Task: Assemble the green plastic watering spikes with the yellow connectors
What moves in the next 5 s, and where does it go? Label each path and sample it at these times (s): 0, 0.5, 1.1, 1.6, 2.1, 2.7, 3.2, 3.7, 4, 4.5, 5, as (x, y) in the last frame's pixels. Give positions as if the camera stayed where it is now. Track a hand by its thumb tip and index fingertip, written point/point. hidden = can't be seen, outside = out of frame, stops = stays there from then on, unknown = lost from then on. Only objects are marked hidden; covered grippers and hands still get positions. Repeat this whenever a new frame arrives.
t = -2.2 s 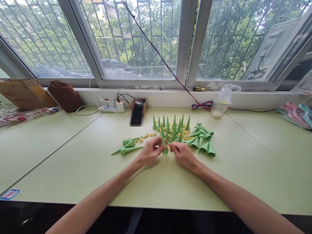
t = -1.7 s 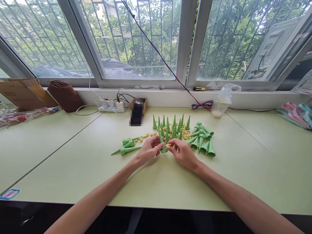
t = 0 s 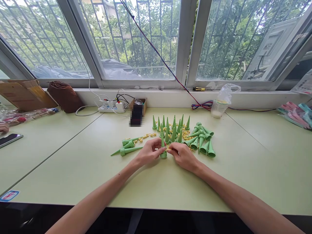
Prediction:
left hand: (168, 148)/(167, 148) (168, 149)/(167, 148) (168, 146)/(166, 146) (168, 146)/(166, 146) (168, 149)/(164, 152) (166, 145)/(165, 145) (168, 148)/(166, 148) (167, 151)/(168, 150) (169, 150)/(169, 150) (167, 148)/(167, 147) (167, 149)/(157, 152)
right hand: (168, 150)/(172, 155) (168, 149)/(174, 157) (168, 148)/(169, 151) (168, 147)/(167, 151) (169, 147)/(169, 149) (165, 151)/(166, 148) (167, 154)/(169, 154) (166, 152)/(172, 157) (166, 148)/(175, 157) (167, 150)/(170, 155) (169, 147)/(170, 152)

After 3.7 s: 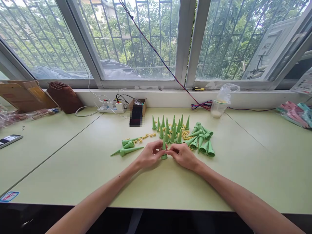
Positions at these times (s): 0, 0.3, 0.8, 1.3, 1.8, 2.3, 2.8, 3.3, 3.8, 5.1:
left hand: (167, 151)/(168, 150) (168, 150)/(169, 150) (166, 148)/(167, 146) (167, 149)/(157, 152) (167, 149)/(163, 151) (167, 150)/(163, 151) (168, 152)/(164, 153) (168, 152)/(162, 155) (167, 150)/(168, 151) (167, 147)/(162, 153)
right hand: (166, 151)/(172, 157) (166, 148)/(175, 157) (166, 150)/(169, 155) (168, 147)/(170, 152) (169, 145)/(172, 152) (168, 145)/(174, 152) (169, 145)/(175, 153) (169, 145)/(174, 155) (168, 148)/(175, 154) (169, 150)/(170, 156)

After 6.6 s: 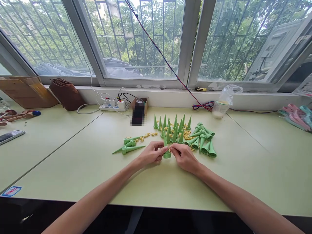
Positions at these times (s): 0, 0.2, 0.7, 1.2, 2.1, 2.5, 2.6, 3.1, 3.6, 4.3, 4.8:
left hand: (170, 147)/(165, 152) (169, 147)/(166, 152) (169, 149)/(167, 153) (170, 148)/(168, 152) (169, 147)/(167, 153) (171, 149)/(170, 156) (170, 149)/(170, 156) (170, 147)/(169, 154) (166, 146)/(162, 151) (164, 145)/(164, 140) (140, 130)/(144, 130)
right hand: (171, 148)/(177, 156) (170, 148)/(176, 156) (171, 146)/(175, 156) (171, 146)/(175, 155) (170, 151)/(175, 158) (165, 154)/(173, 159) (166, 154)/(174, 159) (166, 153)/(174, 157) (169, 148)/(175, 154) (167, 156)/(176, 162) (168, 153)/(176, 160)

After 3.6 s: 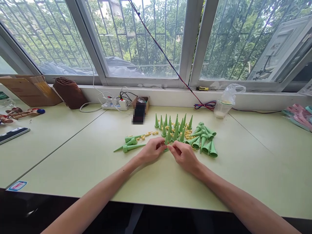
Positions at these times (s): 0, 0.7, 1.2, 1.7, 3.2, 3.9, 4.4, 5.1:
left hand: (166, 145)/(162, 150) (165, 144)/(165, 139) (141, 129)/(145, 129) (142, 138)/(142, 139) (160, 138)/(160, 139) (166, 144)/(165, 146) (162, 137)/(164, 132) (168, 142)/(166, 145)
right hand: (170, 147)/(175, 153) (167, 155)/(176, 161) (168, 152)/(176, 159) (169, 151)/(175, 158) (177, 139)/(177, 144) (174, 142)/(174, 145) (178, 138)/(177, 139) (176, 139)/(177, 143)

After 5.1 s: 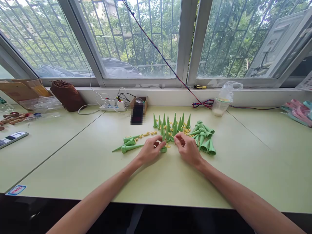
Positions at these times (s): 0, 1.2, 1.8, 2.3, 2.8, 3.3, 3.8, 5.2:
right hand: (175, 138)/(175, 142) (171, 145)/(170, 145) (169, 147)/(168, 146) (168, 146)/(168, 148) (169, 145)/(170, 150) (167, 148)/(174, 153) (167, 147)/(172, 153) (168, 148)/(169, 150)

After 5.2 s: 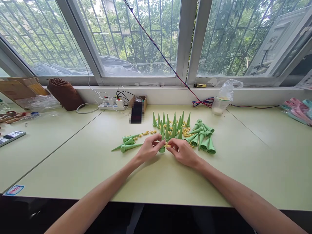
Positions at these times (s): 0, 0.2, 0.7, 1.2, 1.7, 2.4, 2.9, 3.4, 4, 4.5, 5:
left hand: (167, 141)/(164, 145) (167, 141)/(165, 145) (167, 141)/(165, 145) (167, 141)/(166, 144) (167, 144)/(166, 143) (168, 149)/(167, 146) (170, 150)/(167, 147) (169, 151)/(167, 149) (169, 151)/(168, 149) (167, 149)/(166, 147) (165, 149)/(166, 148)
right hand: (167, 147)/(168, 149) (168, 145)/(171, 152) (168, 145)/(172, 152) (168, 145)/(173, 152) (168, 146)/(170, 148) (169, 145)/(176, 152) (169, 147)/(169, 149) (169, 147)/(172, 152) (169, 146)/(174, 155) (167, 146)/(173, 153) (168, 148)/(171, 152)

